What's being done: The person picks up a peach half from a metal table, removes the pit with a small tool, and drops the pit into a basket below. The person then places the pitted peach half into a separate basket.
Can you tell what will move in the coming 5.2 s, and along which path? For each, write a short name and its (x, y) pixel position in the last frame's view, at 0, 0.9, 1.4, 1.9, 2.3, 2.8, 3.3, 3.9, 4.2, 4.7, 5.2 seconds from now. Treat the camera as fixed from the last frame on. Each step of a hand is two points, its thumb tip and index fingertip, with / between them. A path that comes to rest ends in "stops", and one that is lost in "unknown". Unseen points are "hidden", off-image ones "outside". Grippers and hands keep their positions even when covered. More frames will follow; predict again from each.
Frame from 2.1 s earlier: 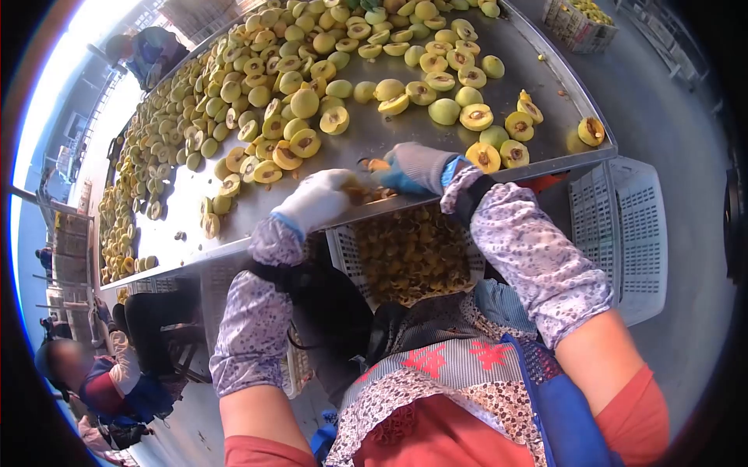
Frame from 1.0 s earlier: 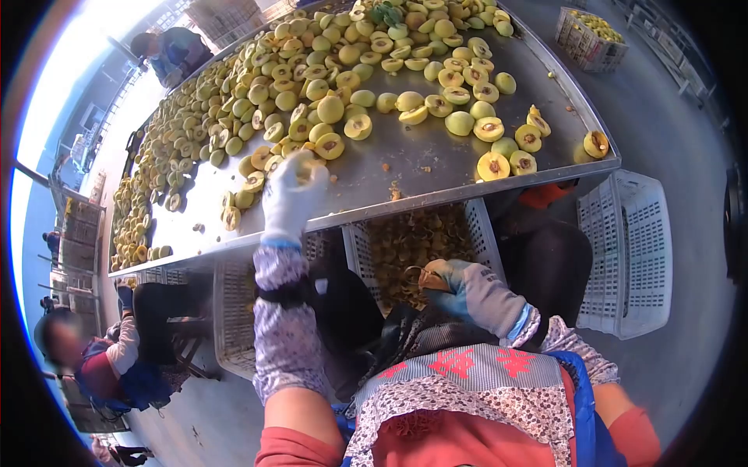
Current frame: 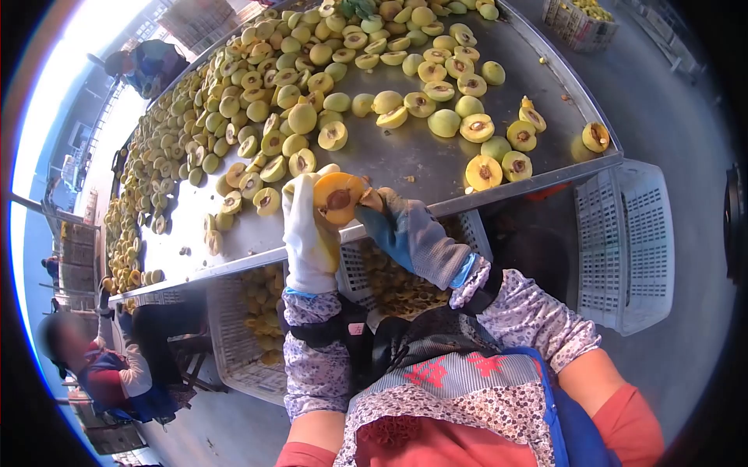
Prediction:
small pitting tool with wooden handle: (368, 198) (361, 215) (363, 219) (367, 227) (370, 233) (378, 233) (378, 242) (374, 270) (382, 291) (379, 265) (370, 221)
large orange-yellow peach half: (339, 198) (342, 202) (345, 204) (359, 209) (373, 218) (382, 219) (385, 230) (375, 255) (318, 238) hidden hidden
yellow-green peach half: (267, 201) (267, 201) (267, 201) (267, 201) (267, 201) (267, 201) (267, 201) (267, 201) (267, 201) (267, 201) (337, 202)
left hand: (336, 191)/(319, 173) (308, 186)/(327, 171) (317, 185)/(341, 174) (340, 189)/(353, 187) (364, 189)/(384, 205) (376, 191)/(397, 205) (379, 202)/(391, 221) (350, 220)/(369, 232) (289, 214)/(308, 213) (247, 205)/(234, 201) (333, 193)/(331, 173)
right hand: (362, 211)/(371, 212) (353, 233)/(352, 224) (353, 233)/(352, 231) (356, 231)/(359, 250) (372, 237)/(390, 282) (382, 235)/(401, 281) (382, 251)/(406, 294) (374, 288)/(388, 324) (381, 307)/(390, 319) (380, 281)/(388, 261) (362, 234)/(372, 234)

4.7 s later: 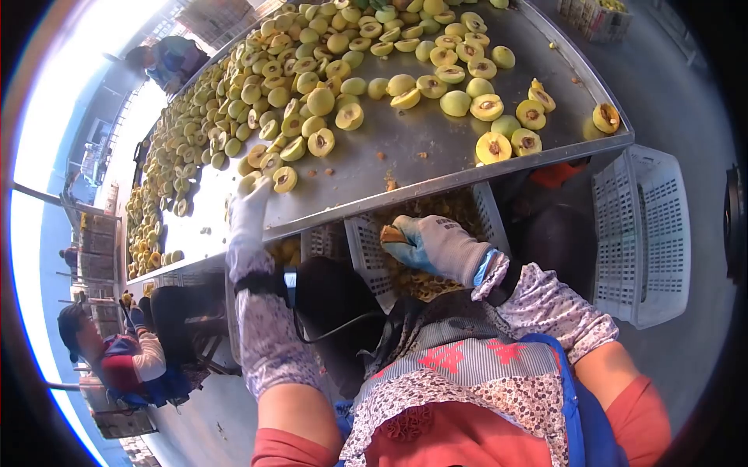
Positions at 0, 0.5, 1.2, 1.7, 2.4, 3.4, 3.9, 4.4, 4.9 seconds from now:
small pitting tool with wooden handle: (390, 235) (381, 189) (381, 199) (384, 208) (382, 206) (407, 236) (392, 212) (399, 178) (391, 188)
yellow-green peach half: (284, 180) (348, 168) (364, 185) (376, 188) (382, 191) hidden hidden hidden hidden
yellow-green peach half: (320, 142) (320, 142) (320, 142) (320, 142) (320, 142) (320, 142) (326, 136) (373, 168) (376, 175)
left hand: (266, 180)/(255, 178) (345, 160)/(344, 143) (345, 163)/(360, 154) (354, 158)/(372, 154) (359, 163)/(381, 154) (269, 220)/(251, 197) (334, 140)/(318, 132) (367, 149)/(372, 147) (354, 153)/(373, 146)
right hand: (391, 249)/(400, 232) (373, 200)/(383, 202) (371, 215)/(378, 210) (369, 219)/(376, 235) (380, 209)/(385, 257) (407, 254)/(419, 242) (389, 226)/(399, 212) (390, 189)/(398, 190) (378, 207)/(388, 197)

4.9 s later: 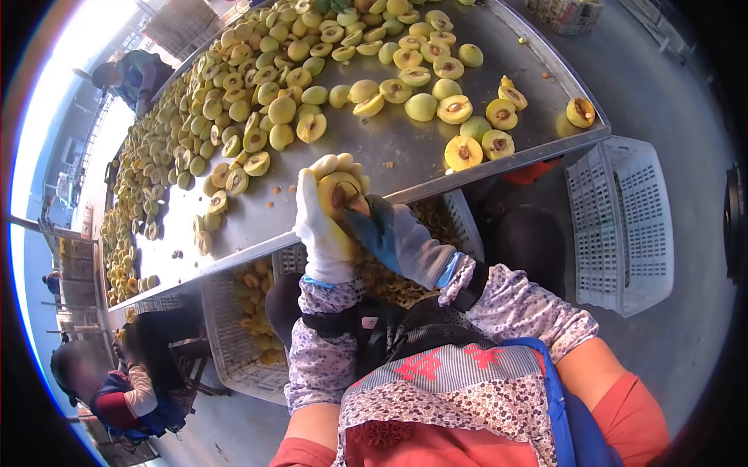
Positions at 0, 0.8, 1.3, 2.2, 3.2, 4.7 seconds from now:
small pitting tool with wooden handle: (356, 204) (360, 216) (343, 221) (357, 233) (359, 198) (344, 220)
yellow-green peach half: (339, 194) (356, 198) (351, 213) hidden hidden hidden
yellow-green peach half: (257, 165) (257, 165) (257, 165) (245, 157) (326, 183) (350, 205)
left hand: (314, 173)/(334, 162) (325, 173)/(347, 173) (316, 174)/(341, 188) (264, 156)/(251, 156) (294, 163)/(322, 147) (336, 171)/(363, 187)
right hand: (345, 226)/(354, 213) (347, 220)/(348, 234) (347, 230)/(363, 279) (359, 249)/(364, 229) (351, 211)/(355, 210) (344, 227)/(357, 274)

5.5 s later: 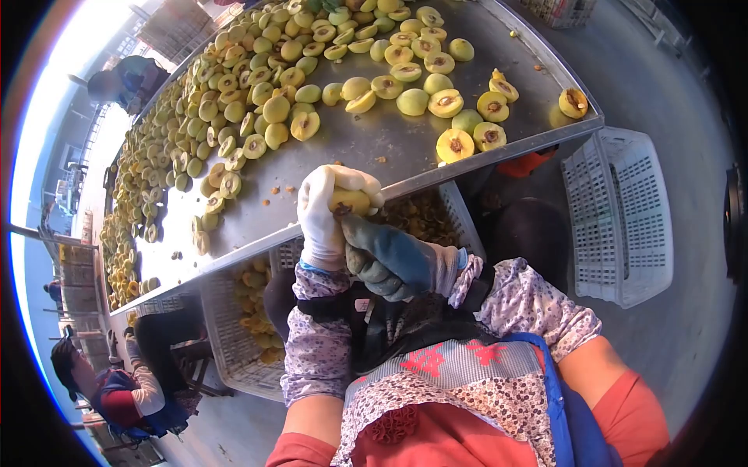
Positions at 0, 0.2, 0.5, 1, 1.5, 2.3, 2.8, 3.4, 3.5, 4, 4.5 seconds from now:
small pitting tool with wooden handle: (345, 214) (345, 213) (343, 220) (349, 233) (349, 247) (404, 241) (415, 170) (400, 166) (378, 183) (357, 200) (357, 209)
yellow-green peach half: (349, 202) (355, 204) (356, 207) (343, 216) (341, 230) (229, 270) hidden hidden hidden hidden hidden
pale green peach half: (413, 102) (413, 102) (413, 102) (413, 102) (413, 102) (413, 102) (413, 102) (351, 150) (354, 167) (343, 185) (347, 191)
left hand: (324, 168)/(354, 186) (334, 168)/(365, 192) (335, 174)/(363, 199) (313, 177)/(341, 197) (300, 193)/(339, 209) (210, 250)/(215, 234) (423, 108)/(415, 69) (362, 154)/(353, 124) (359, 160)/(346, 138) (346, 171)/(337, 157) (349, 178)/(339, 165)
right hand: (345, 218)/(361, 266) (352, 216)/(368, 267) (346, 225)/(364, 273) (337, 243)/(343, 271) (336, 269)/(336, 267) (397, 252)/(407, 244) (396, 189)/(399, 189) (394, 176)/(392, 176) (368, 195)/(373, 193) (340, 210)/(348, 214) (343, 220)/(339, 227)

